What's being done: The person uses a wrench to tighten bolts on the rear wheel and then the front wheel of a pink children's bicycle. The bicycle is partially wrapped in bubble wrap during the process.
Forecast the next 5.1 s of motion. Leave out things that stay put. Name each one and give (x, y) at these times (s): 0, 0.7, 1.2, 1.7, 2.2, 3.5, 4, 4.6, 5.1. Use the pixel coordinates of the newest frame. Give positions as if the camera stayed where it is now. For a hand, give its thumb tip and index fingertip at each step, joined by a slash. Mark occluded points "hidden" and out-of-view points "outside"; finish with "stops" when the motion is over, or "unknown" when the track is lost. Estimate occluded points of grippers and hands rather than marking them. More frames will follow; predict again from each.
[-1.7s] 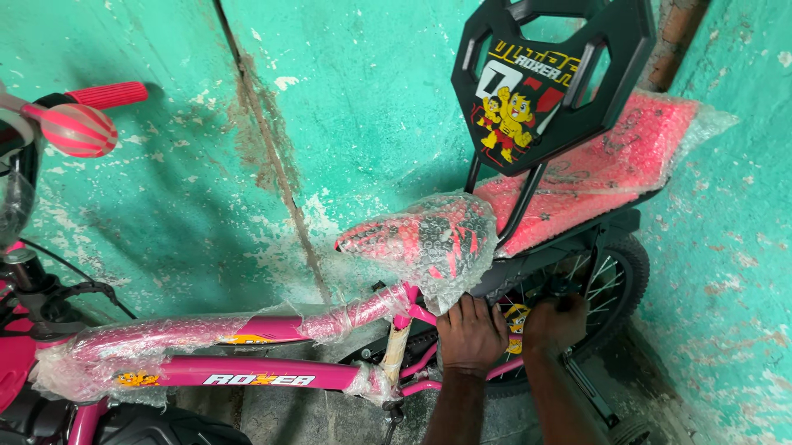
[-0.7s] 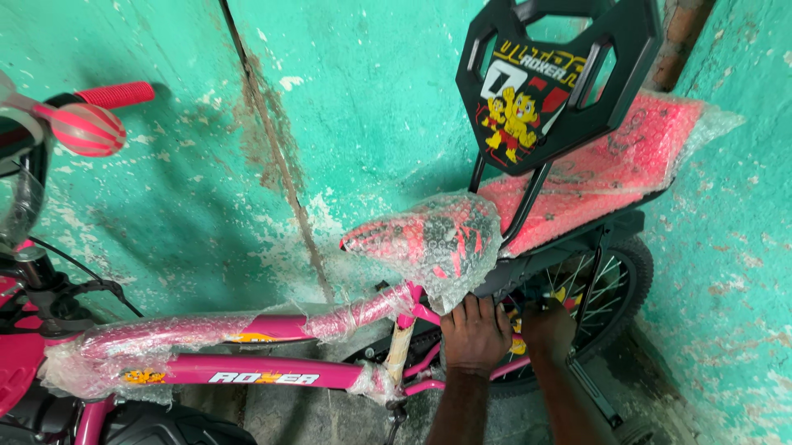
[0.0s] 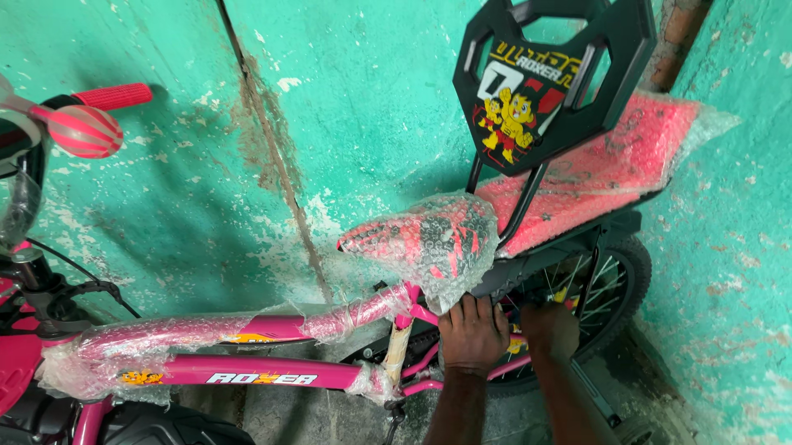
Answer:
small dark blue wrench: (535, 300) (507, 301) (508, 308) (512, 303) (540, 286) (512, 301) stops
right hand: (535, 302)/(541, 315) (518, 295)/(511, 296) (519, 320)/(517, 307) (519, 290)/(520, 285) (548, 289)/(543, 284) (514, 306)/(513, 315) (512, 314)/(517, 317) (520, 294)/(519, 296) (517, 297)/(514, 300)

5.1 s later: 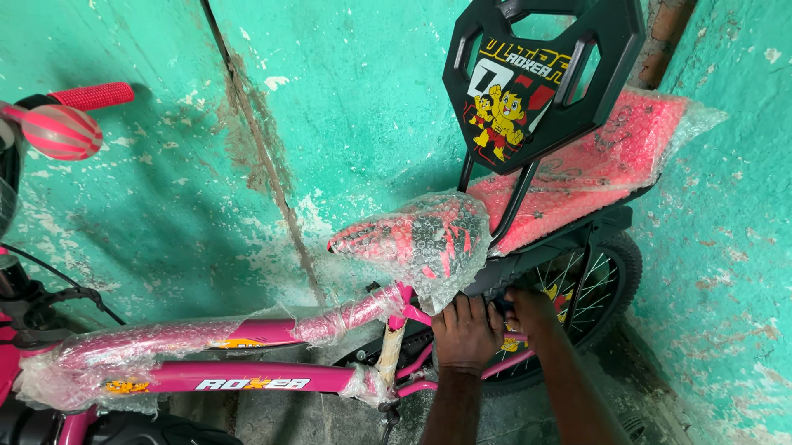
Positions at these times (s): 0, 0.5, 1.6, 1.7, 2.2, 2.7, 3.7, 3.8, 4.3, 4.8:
small dark blue wrench: (502, 300) (507, 311) (504, 303) (506, 299) (510, 299) (528, 286) (512, 289) (505, 291) (504, 294) (500, 297)
right hand: (511, 294)/(508, 298) (511, 307)/(521, 306) (524, 292)/(516, 296) (519, 294)/(509, 300) (525, 293)/(521, 297) (533, 279)/(531, 276) (535, 279)/(538, 276) (521, 284)/(524, 282) (524, 276)/(528, 280) (521, 287)/(518, 280)

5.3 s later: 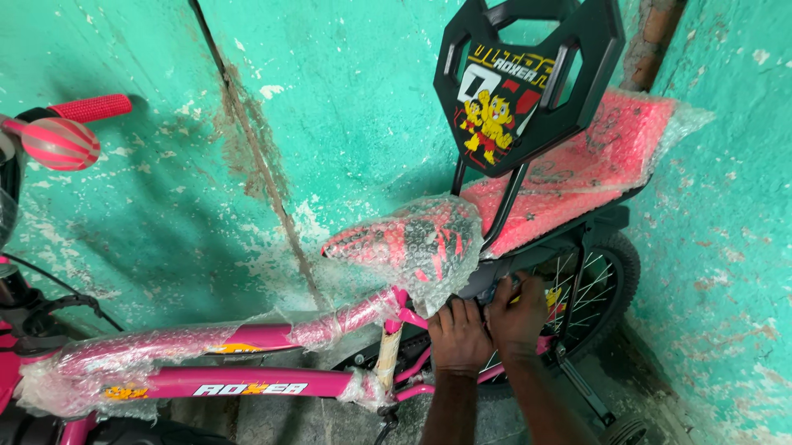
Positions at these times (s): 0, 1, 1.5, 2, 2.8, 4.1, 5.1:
small dark blue wrench: (493, 293) (501, 297) (501, 298) (510, 295) (507, 300) (500, 301) (508, 298)
right hand: (505, 277)/(514, 276) (511, 293)/(508, 291) (516, 288)/(516, 286) (527, 285)/(528, 276) (526, 289)/(520, 290) (506, 301)/(510, 301) (505, 297)/(523, 295)

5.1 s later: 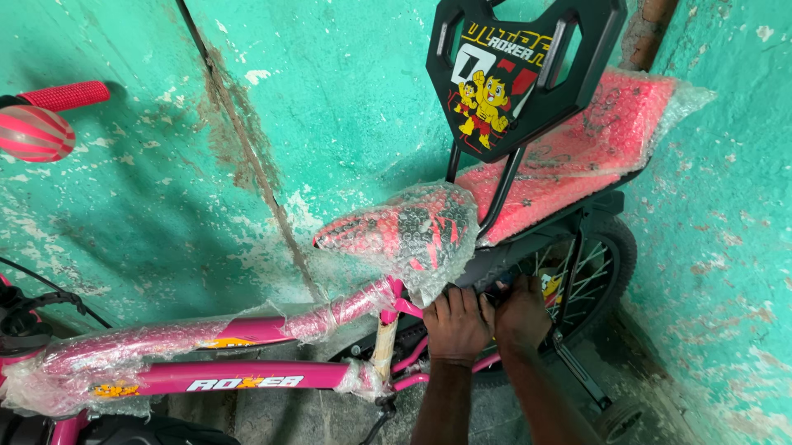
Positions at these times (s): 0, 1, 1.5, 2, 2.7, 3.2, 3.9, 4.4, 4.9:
right hand: (497, 289)/(515, 286) (532, 267)/(525, 257) (521, 270)/(522, 261) (510, 279)/(504, 278) (498, 296)/(511, 299) (508, 284)/(516, 287) (495, 296)/(503, 284) (507, 293)/(517, 293) (511, 275)/(511, 287)

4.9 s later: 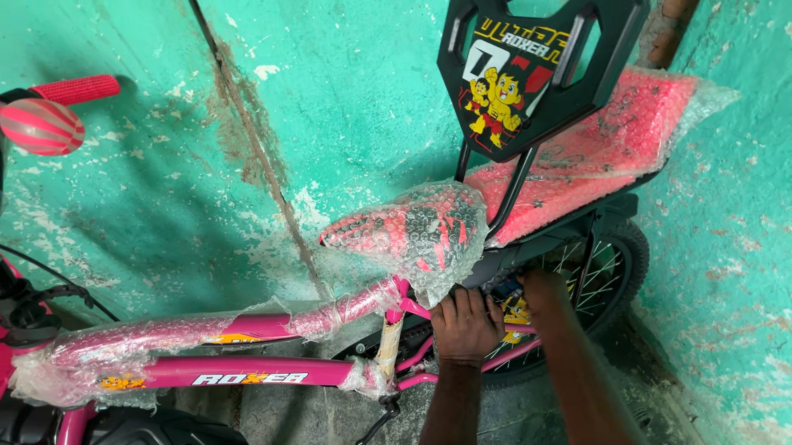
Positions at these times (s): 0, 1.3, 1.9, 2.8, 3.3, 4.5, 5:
small dark blue wrench: (507, 287) (519, 268) (526, 269) (522, 276) stops
left hand: (488, 298)/(470, 291) (487, 298)/(468, 293) (491, 299)/(472, 297) (489, 297)/(471, 291) (485, 297)/(478, 290) (499, 282)/(480, 284) (502, 286)/(479, 279)
right hand: (522, 276)/(521, 288) (521, 272)/(513, 271) (540, 261)/(538, 262) (532, 268)/(530, 268) (532, 272)/(522, 268) (528, 274)/(524, 268) (518, 283)/(516, 281)

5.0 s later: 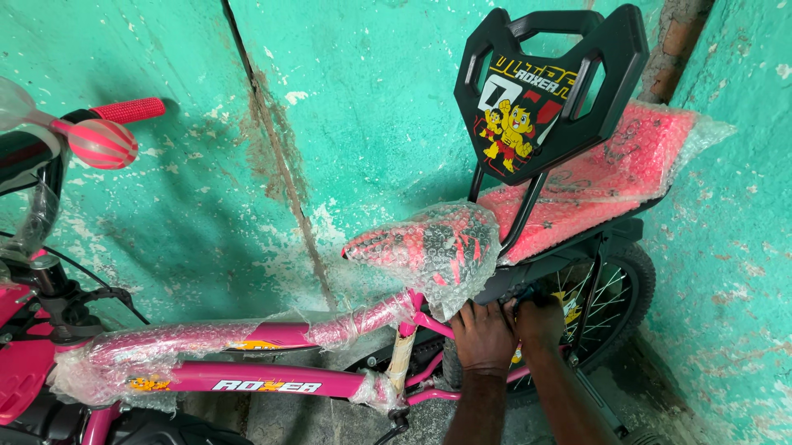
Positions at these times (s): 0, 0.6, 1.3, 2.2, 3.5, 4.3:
small dark blue wrench: (530, 295) (531, 309) (523, 295) (508, 298) (523, 296) (523, 299)
right hand: (526, 301)/(524, 299) (535, 309)/(540, 308) (528, 289)/(527, 289) (512, 292)/(514, 289) (539, 293)/(547, 289) (542, 288)/(536, 285)

